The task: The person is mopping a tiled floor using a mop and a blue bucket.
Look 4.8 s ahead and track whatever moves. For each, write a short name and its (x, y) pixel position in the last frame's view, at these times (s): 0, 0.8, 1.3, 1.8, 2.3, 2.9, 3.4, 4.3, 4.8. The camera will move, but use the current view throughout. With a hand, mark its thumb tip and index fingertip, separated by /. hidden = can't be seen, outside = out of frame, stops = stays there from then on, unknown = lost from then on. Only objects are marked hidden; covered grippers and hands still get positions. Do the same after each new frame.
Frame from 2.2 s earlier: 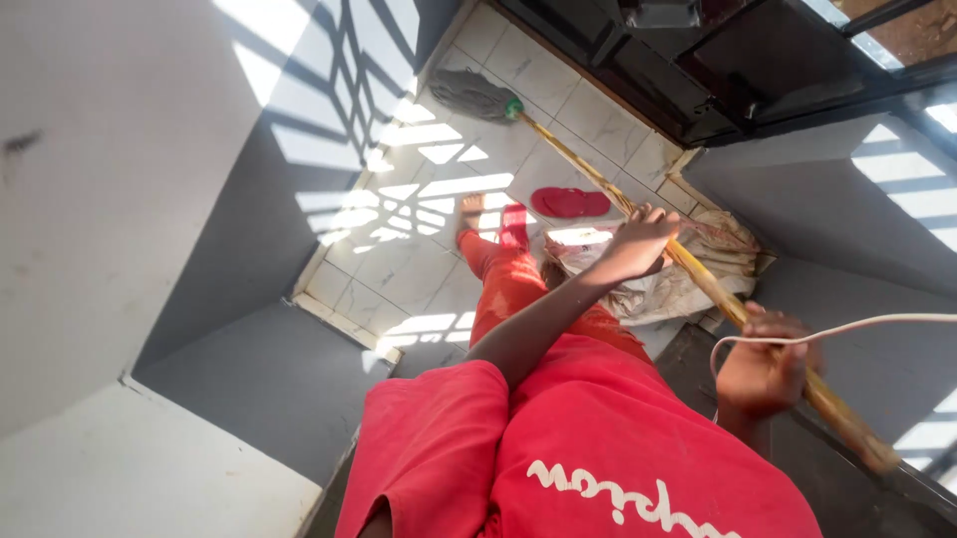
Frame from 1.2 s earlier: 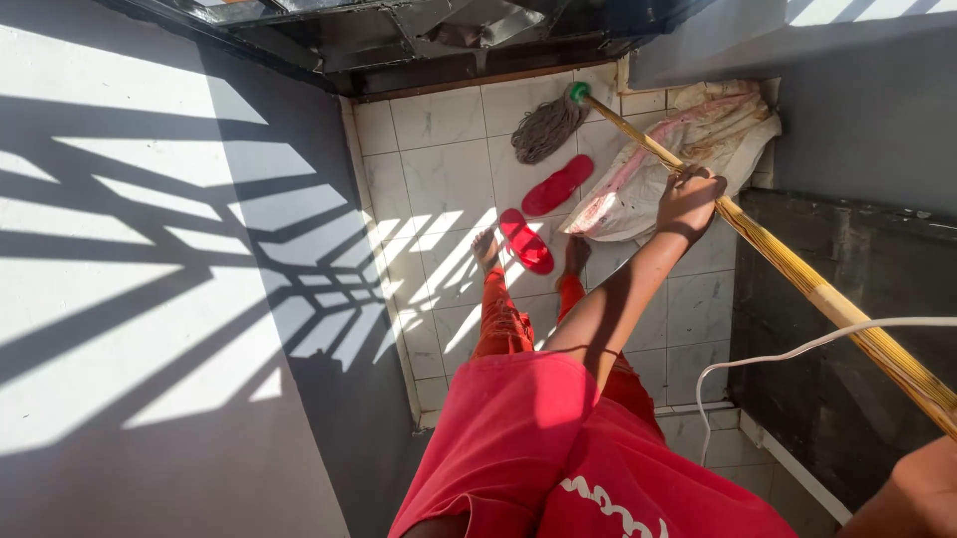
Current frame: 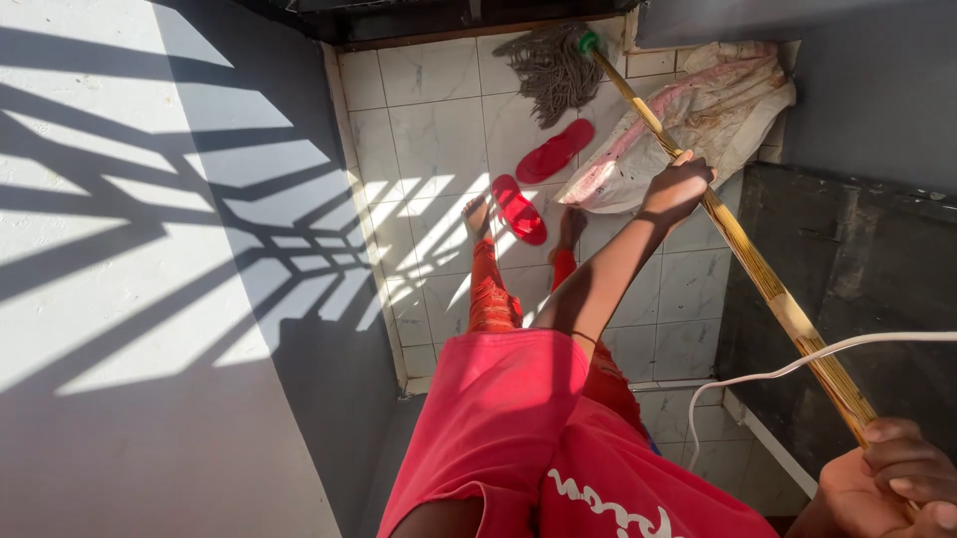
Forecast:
string mop with wooden handle: (665, 140) (595, 162) (731, 136) (618, 145) (528, 202) (556, 148) (513, 196) (602, 150) (577, 172)
left hand: (701, 185)/(707, 182) (635, 192)/(638, 187) (780, 171)/(780, 166) (661, 172)/(665, 170) (522, 186)/(518, 177) (610, 169)/(613, 163) (506, 170)/(508, 164) (656, 167)/(669, 166) (629, 200)/(632, 202)
right hand: (948, 506)/(900, 481) (924, 481)/(882, 474) unknown

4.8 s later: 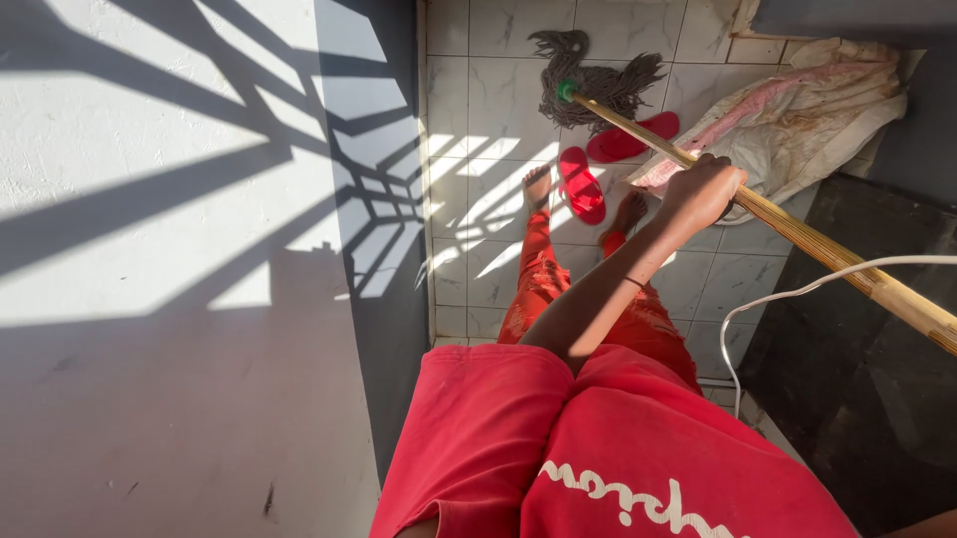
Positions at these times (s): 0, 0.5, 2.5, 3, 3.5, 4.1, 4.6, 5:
string mop with wooden handle: (676, 154) (595, 141) (827, 185) (629, 170) (569, 265) (563, 304) (563, 234) (552, 228)
left hand: (729, 191)/(730, 193) (634, 175)/(636, 176) (883, 220)/(885, 222) (677, 202)/(679, 200) (561, 241)/(563, 234) (573, 268)/(570, 266) (569, 194)/(568, 196) (560, 178)/(559, 181)

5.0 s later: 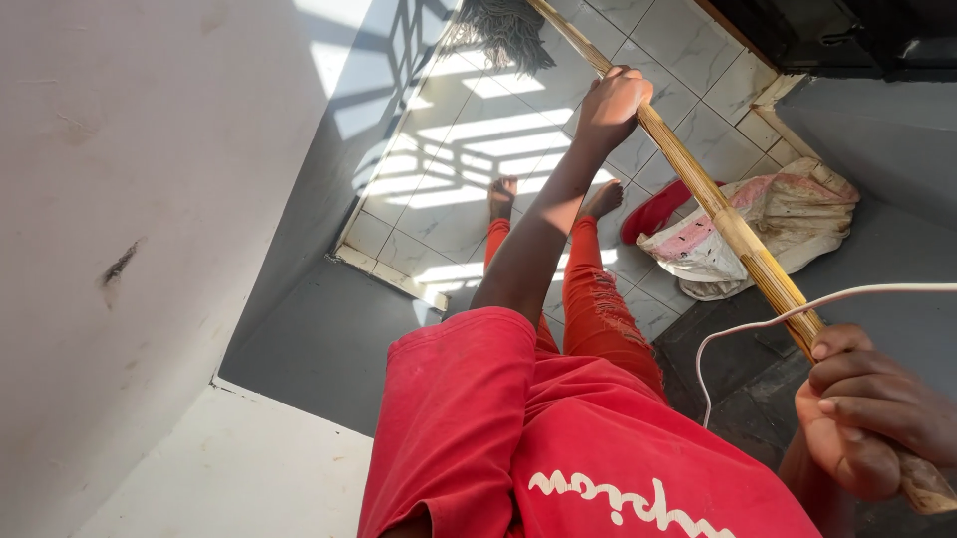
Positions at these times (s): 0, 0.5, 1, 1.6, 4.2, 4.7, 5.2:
string mop with wooden handle: (653, 124) (656, 116) (589, 168) (580, 238) (603, 207) (625, 230) (601, 294)
left hand: (641, 102)/(641, 104) (639, 98)/(643, 98) (579, 165)/(580, 157) (566, 224)/(564, 220) (638, 238)/(643, 239) (601, 205)/(611, 203) (583, 264)/(587, 262)

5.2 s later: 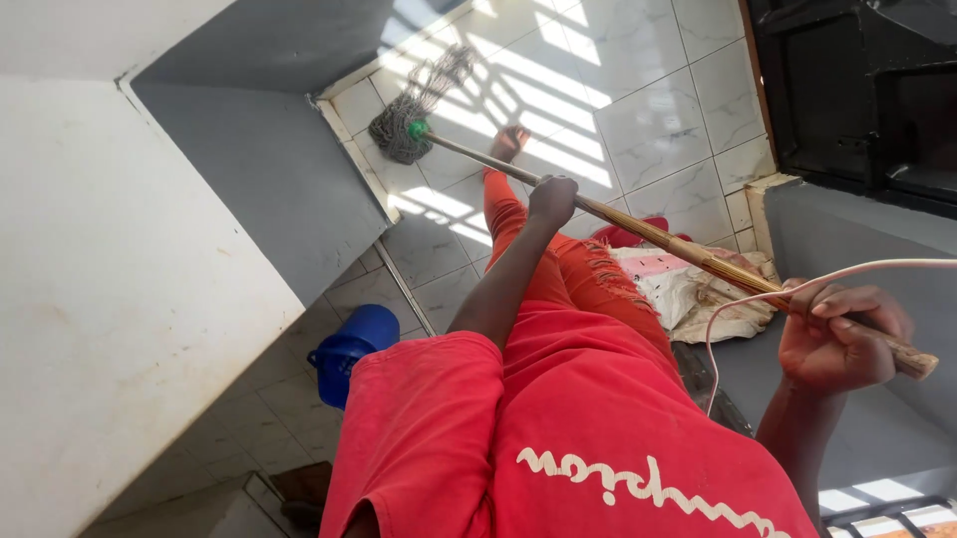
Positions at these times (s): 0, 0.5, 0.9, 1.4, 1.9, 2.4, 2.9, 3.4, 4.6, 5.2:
string mop with wooden handle: (586, 205) (638, 235) (634, 153) (546, 198) (434, 210) (420, 221) (429, 248) (441, 275) (581, 217) (543, 242)
left hand: (568, 195)/(572, 196) (620, 212)/(627, 213) (669, 186)/(675, 183) (546, 178)/(552, 180) (440, 187)/(446, 186) (430, 200)/(434, 199) (442, 231)/(447, 229) (471, 256)/(471, 258) (612, 259)/(615, 258) (572, 285)/(580, 285)
right hand: (839, 336)/(820, 329) (886, 451)/(865, 440) (822, 485)/(814, 462) (722, 421)/(716, 397) (601, 352)/(590, 338) (592, 345)/(580, 333) (616, 310)/(604, 315) (580, 414)/(561, 407) (692, 530)/(683, 502) unknown

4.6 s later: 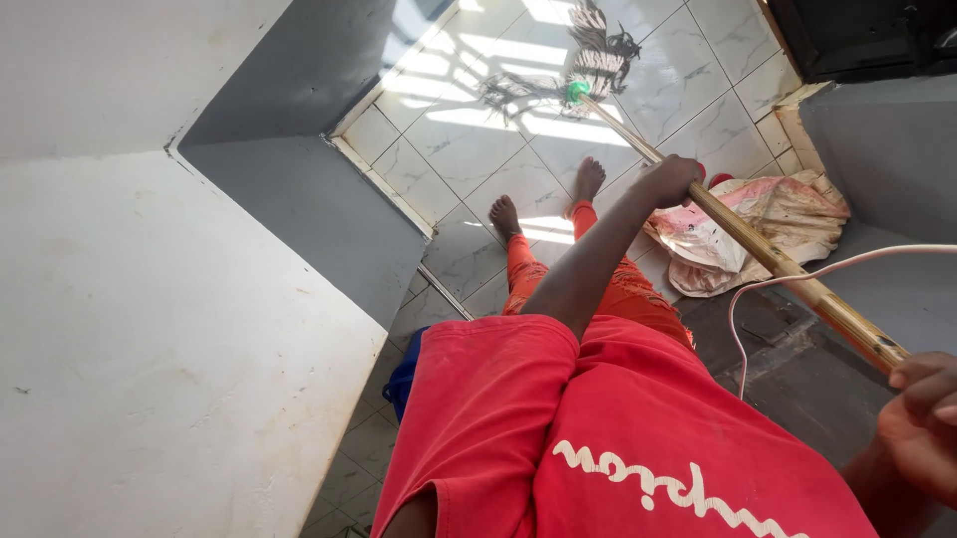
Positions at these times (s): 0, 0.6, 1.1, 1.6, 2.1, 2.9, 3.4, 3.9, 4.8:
string mop with wooden handle: (652, 154) (605, 200) (619, 234) (752, 259) (817, 241) (771, 242) (789, 241) (687, 258) (667, 343)
left hand: (686, 195)/(689, 194) (648, 236)/(656, 234) (602, 245)/(602, 224) (743, 239)/(730, 238) (849, 270)/(863, 258) (804, 277)/(810, 276) (844, 283)/(851, 274) (742, 275)/(745, 271) (648, 325)/(652, 322)

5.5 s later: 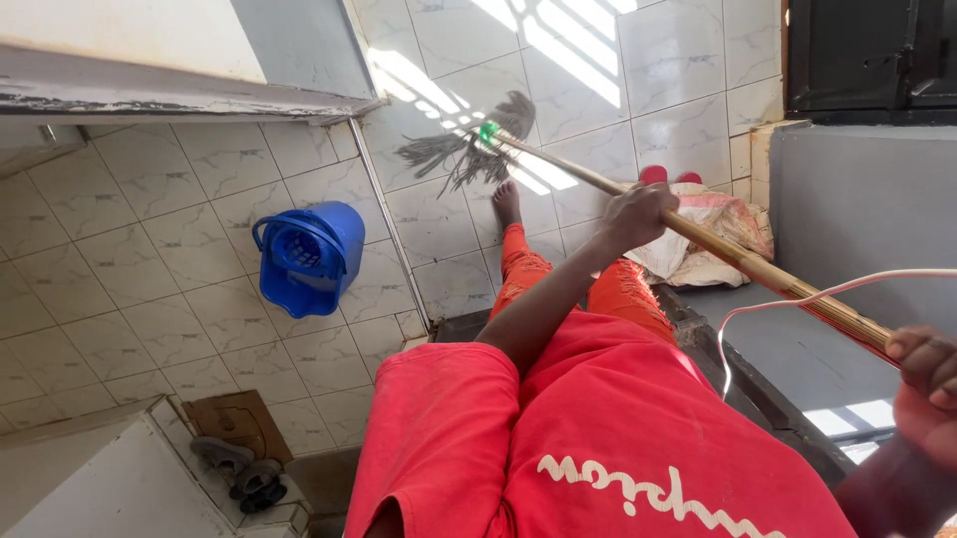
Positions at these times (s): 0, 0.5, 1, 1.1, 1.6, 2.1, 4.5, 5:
string mop with wooden handle: (613, 188) (710, 207) (633, 226) (615, 219) (558, 242) (652, 249) (758, 107) (748, 74)
left hand: (665, 213)/(669, 215) (759, 258)/(759, 256) (682, 274)/(683, 266) (651, 261)/(657, 254) (544, 243)/(544, 242) (638, 249)/(639, 247) (763, 165)/(761, 172) (691, 90)/(689, 93)

